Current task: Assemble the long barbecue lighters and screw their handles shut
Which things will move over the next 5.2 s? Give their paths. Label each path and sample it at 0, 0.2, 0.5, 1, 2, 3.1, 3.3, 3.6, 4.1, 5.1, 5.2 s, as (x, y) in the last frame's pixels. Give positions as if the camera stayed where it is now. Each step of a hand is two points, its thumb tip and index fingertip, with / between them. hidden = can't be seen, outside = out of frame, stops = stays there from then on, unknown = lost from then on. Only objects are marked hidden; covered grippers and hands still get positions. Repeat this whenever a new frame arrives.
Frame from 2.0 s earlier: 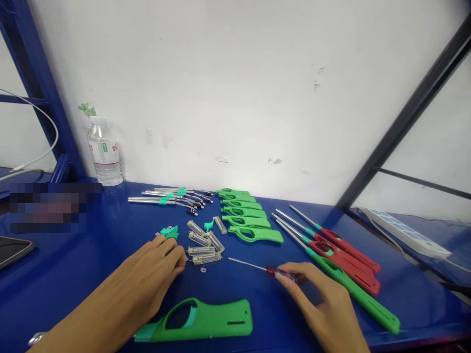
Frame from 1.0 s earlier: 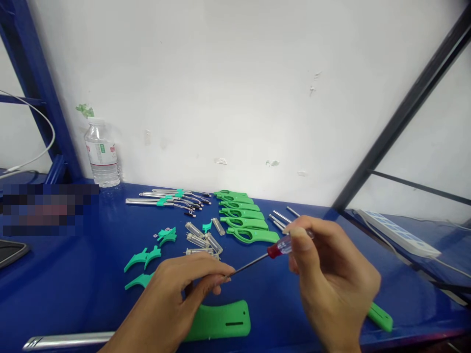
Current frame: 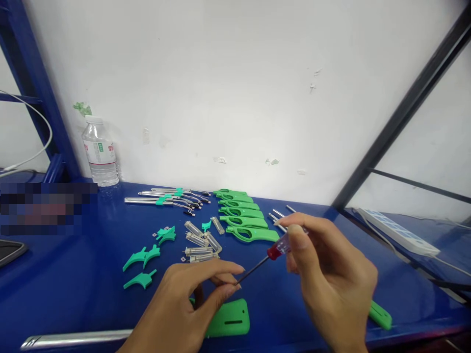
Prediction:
red-handled screwdriver: (272, 253) (272, 263) (263, 278) (258, 282) (262, 270) (253, 271) (254, 266) (253, 272) stops
long green barbecue lighter: (144, 333) (144, 333) (148, 332) (146, 331) (149, 311) stops
left hand: (230, 282)/(241, 273) (237, 295)/(252, 276) (237, 306)/(258, 287) (237, 313)/(248, 305) (225, 312)/(244, 296) (235, 295)/(247, 287) (235, 285)/(244, 292) (236, 284)/(244, 299) (236, 285)/(246, 301) (234, 286)/(248, 293) (233, 285)/(247, 297)
right hand: (283, 226)/(275, 226) (278, 237)/(266, 237) (263, 257)/(256, 270) (253, 267)/(247, 278) (236, 254)/(253, 275) (229, 261)/(249, 258) (232, 261)/(240, 275) (247, 239)/(245, 266) (238, 257)/(262, 258) (243, 265)/(264, 258) (248, 254)/(246, 254)

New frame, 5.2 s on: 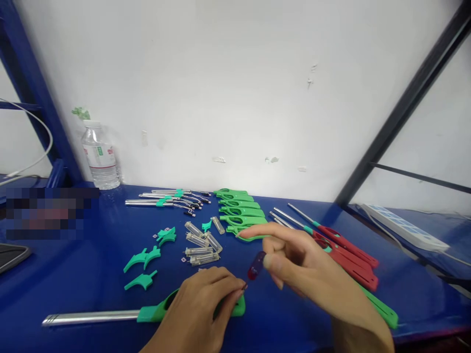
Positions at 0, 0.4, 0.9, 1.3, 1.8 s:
right hand: (244, 255)/(243, 255) (242, 259)/(251, 259) (242, 242)/(236, 251) (239, 259)/(247, 261) (240, 251)/(238, 263)

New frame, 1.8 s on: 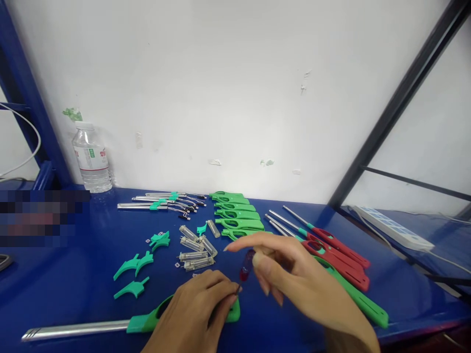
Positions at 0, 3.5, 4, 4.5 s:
green handle shell half: (247, 233) (247, 233) (239, 262) (241, 266)
green handle shell half: hidden (250, 241) (246, 262) (246, 297)
right hand: (235, 255)/(233, 268) (270, 254)/(266, 245) (252, 266)/(253, 254) (254, 265)/(254, 255)

